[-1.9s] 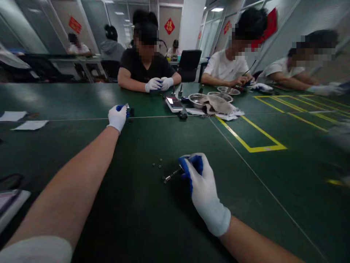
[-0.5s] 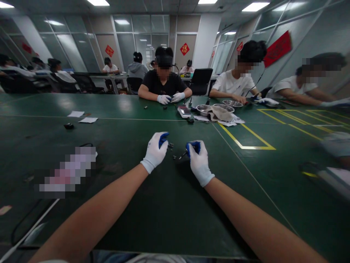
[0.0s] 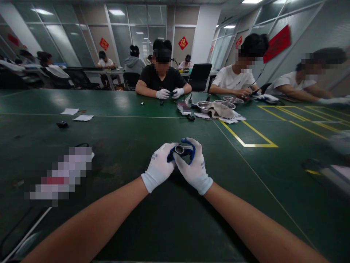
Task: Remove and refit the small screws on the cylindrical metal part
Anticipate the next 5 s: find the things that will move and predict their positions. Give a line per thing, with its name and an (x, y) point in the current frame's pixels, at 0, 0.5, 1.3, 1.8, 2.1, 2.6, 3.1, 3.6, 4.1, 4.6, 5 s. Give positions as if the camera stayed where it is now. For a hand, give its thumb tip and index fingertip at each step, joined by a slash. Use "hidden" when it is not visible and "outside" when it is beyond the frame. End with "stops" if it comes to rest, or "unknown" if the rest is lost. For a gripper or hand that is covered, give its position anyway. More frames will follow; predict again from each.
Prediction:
cylindrical metal part with shaft: (179, 150) (158, 140) (160, 140) (161, 140) (160, 139) (161, 140) (161, 140) (160, 140) (159, 140) (164, 141) (176, 144)
small black cap: hidden hidden hidden (209, 135) (250, 144) stops
left hand: (175, 155)/(180, 145) (164, 143)/(162, 137) (165, 144)/(163, 137) (165, 144)/(163, 137) (165, 143)/(163, 138) (167, 144)/(164, 137) (166, 144)/(164, 138) (164, 143)/(163, 138) (164, 143)/(163, 139) (168, 145)/(167, 138) (171, 149)/(172, 140)
right hand: (175, 154)/(182, 141) (173, 143)/(172, 139) (173, 144)/(169, 140) (210, 131)/(210, 133) (249, 143)/(246, 143) (248, 137)/(254, 134) (174, 142)/(177, 143) (176, 144)/(176, 144) (228, 140)/(230, 143) (236, 138)/(232, 135) (172, 144)/(174, 141)

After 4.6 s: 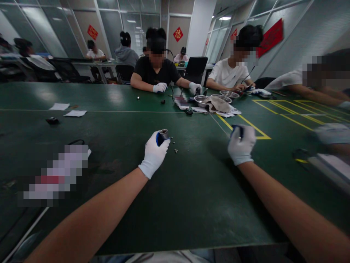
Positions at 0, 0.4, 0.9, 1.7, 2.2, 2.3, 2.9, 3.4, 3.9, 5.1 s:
cylindrical metal part with shaft: (164, 136) (176, 139) (194, 137) (183, 149) (179, 150) (179, 150) (192, 139) (187, 142) (183, 146) (180, 145)
left hand: (168, 140)/(166, 133) (170, 144)/(172, 135) (167, 144)/(168, 142) (178, 151)/(180, 149) (178, 151)/(178, 150) (177, 151)/(178, 150) (169, 143)/(173, 137) (166, 141)/(171, 138) (176, 145)/(177, 141) (179, 144)/(175, 146)
right hand: (233, 131)/(230, 129) (171, 139)/(174, 136) (188, 135)/(189, 135) (177, 153)/(177, 150) (175, 154)/(174, 151) (176, 154)/(173, 149) (189, 142)/(189, 138) (183, 145)/(182, 141) (180, 149)/(179, 146) (175, 151)/(175, 142)

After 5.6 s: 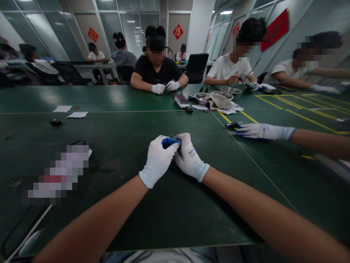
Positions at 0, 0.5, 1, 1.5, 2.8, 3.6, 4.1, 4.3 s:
cylindrical metal part with shaft: (178, 144) (176, 145) (187, 138) (187, 138) (185, 140) (180, 144) (178, 146) (177, 146)
left hand: (178, 143)/(176, 143) (177, 146)/(176, 145) (160, 139)/(164, 133) (166, 143)/(165, 141) (170, 139)/(172, 134) (178, 144)/(177, 142) stops
right hand: (174, 150)/(173, 139) (175, 151)/(172, 140) (183, 139)/(185, 134) (182, 139)/(184, 135) (179, 141)/(181, 137) (175, 148)/(175, 140) stops

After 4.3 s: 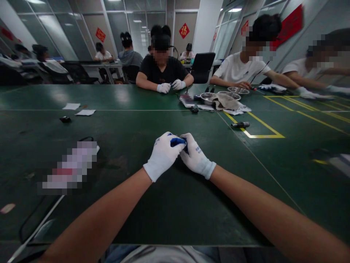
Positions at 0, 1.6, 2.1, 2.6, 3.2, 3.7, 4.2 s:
cylindrical metal part with shaft: (184, 144) (165, 127) (168, 108) (168, 108) (168, 108) hidden hidden
cylindrical metal part with shaft: (242, 125) hidden hidden hidden (204, 129) (189, 136) (203, 132)
left hand: (182, 143)/(182, 144) (159, 135)/(158, 127) (163, 139)/(163, 133) (165, 139)/(166, 134) (171, 142)/(174, 136) (177, 146)/(178, 138) (167, 134)/(164, 131)

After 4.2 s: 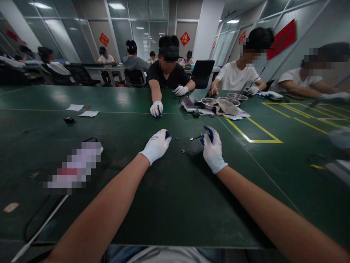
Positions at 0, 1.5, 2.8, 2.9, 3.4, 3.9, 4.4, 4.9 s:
cylindrical metal part with shaft: (206, 136) (201, 136) (197, 138) (198, 139) (194, 145) (193, 147) (191, 148) (190, 148)
left hand: (170, 137)/(167, 133) (172, 121)/(165, 118) (172, 146)/(169, 143) (171, 147)/(168, 144) (182, 143)/(184, 139) (188, 147)/(190, 144) (190, 150)/(189, 149) (189, 149)/(188, 148)
right hand: (205, 133)/(204, 127) (196, 136)/(200, 129) (192, 140)/(193, 136) (193, 141)/(193, 135) (189, 149)/(189, 143) (188, 150)/(189, 147) (187, 153)/(186, 148) (188, 153)/(185, 147)

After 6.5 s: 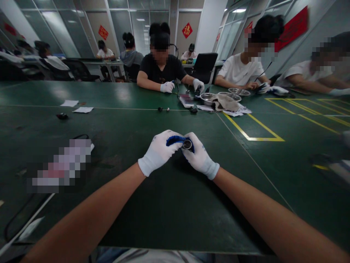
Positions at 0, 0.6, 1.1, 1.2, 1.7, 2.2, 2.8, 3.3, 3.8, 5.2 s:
cylindrical metal part with shaft: (188, 145) (186, 148) (186, 143) (185, 143) (188, 143) (188, 143) (188, 147) (189, 140) (173, 128) (153, 108)
left hand: (181, 144)/(183, 140) (184, 149)/(184, 150) (168, 136)/(168, 130) (171, 137)/(170, 133) (174, 136)/(178, 131) (183, 141)/(185, 135) (187, 148)/(187, 146) (188, 147)/(187, 135) (175, 131)/(172, 123) (161, 126)/(160, 121)
right hand: (181, 146)/(184, 145) (179, 152)/(181, 150) (182, 146)/(182, 141) (181, 146)/(181, 141) (182, 144)/(183, 141) (180, 145)/(184, 144) (180, 150)/(183, 148) (184, 145)/(190, 124) unknown

